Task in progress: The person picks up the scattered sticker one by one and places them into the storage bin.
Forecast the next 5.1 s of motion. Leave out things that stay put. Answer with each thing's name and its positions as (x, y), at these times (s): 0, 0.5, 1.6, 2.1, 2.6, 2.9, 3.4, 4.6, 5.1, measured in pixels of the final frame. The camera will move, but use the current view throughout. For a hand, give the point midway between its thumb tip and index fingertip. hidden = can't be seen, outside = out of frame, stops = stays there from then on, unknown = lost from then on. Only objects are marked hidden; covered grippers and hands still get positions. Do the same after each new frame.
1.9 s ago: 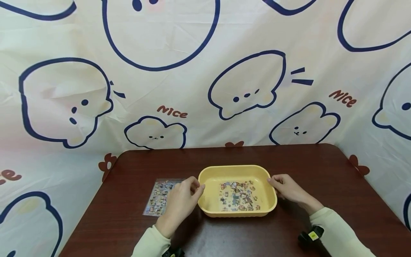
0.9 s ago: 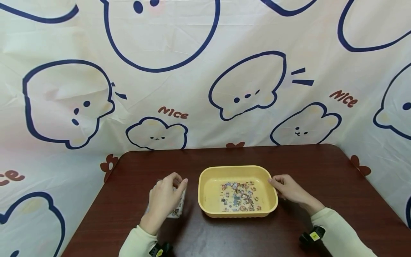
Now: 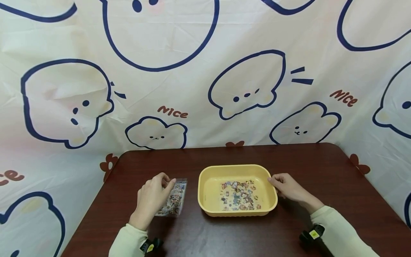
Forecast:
left hand: (168, 181) (164, 183) (154, 193) (155, 197) (153, 195) (153, 193) (150, 195) (150, 188) (151, 185)

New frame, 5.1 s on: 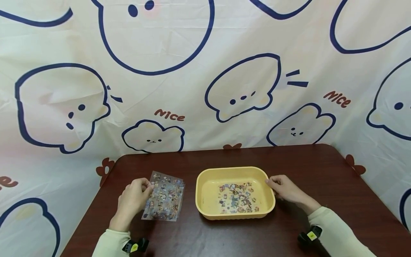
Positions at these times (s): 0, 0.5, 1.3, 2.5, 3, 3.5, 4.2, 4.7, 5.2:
clear cartoon sticker sheet: (164, 196) (164, 191) (165, 182) (185, 177) (193, 178) (201, 180) (212, 184) (216, 187) (218, 192)
left hand: (149, 189) (149, 186) (148, 177) (169, 175) (177, 176) (186, 178) (197, 182) (202, 185) (205, 189)

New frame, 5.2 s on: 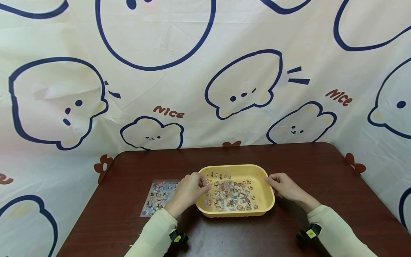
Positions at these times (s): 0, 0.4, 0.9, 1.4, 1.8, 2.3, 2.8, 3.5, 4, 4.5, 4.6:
clear cartoon sticker sheet: (218, 190) (220, 192) (227, 195) stops
left hand: (204, 188) (205, 188) (203, 184) (197, 182) (191, 182) (186, 181) (179, 181) (166, 185) (160, 187) (156, 189) (155, 190)

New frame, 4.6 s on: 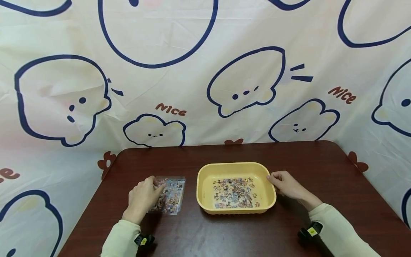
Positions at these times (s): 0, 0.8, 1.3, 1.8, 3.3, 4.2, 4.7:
left hand: (157, 187) (153, 189) (152, 195) (152, 195) (149, 196) (150, 193) (151, 190)

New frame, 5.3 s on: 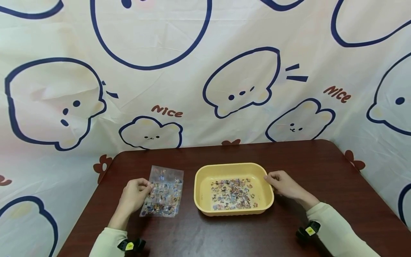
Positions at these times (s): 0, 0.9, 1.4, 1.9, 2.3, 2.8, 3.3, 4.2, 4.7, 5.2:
clear cartoon sticker sheet: (164, 186) (166, 179) (171, 177) (176, 176) (181, 175) (187, 176) (193, 176) (204, 181) (210, 183) (214, 187)
left hand: (148, 187) (148, 180) (154, 178) (160, 178) (165, 178) (170, 179) (177, 179) (189, 182) (195, 184) (200, 187)

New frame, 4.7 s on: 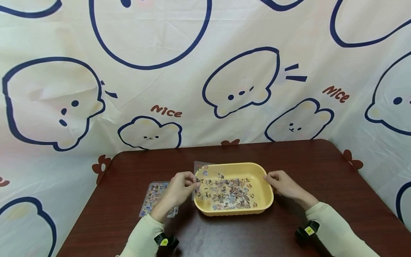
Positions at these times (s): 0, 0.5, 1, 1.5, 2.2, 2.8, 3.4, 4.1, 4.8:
clear cartoon sticker sheet: (209, 183) (214, 187) (218, 192) (219, 193) (225, 194) stops
left hand: (194, 184) (199, 187) (203, 188) (202, 190) (199, 185) (193, 183) (187, 182) (180, 180) (173, 179)

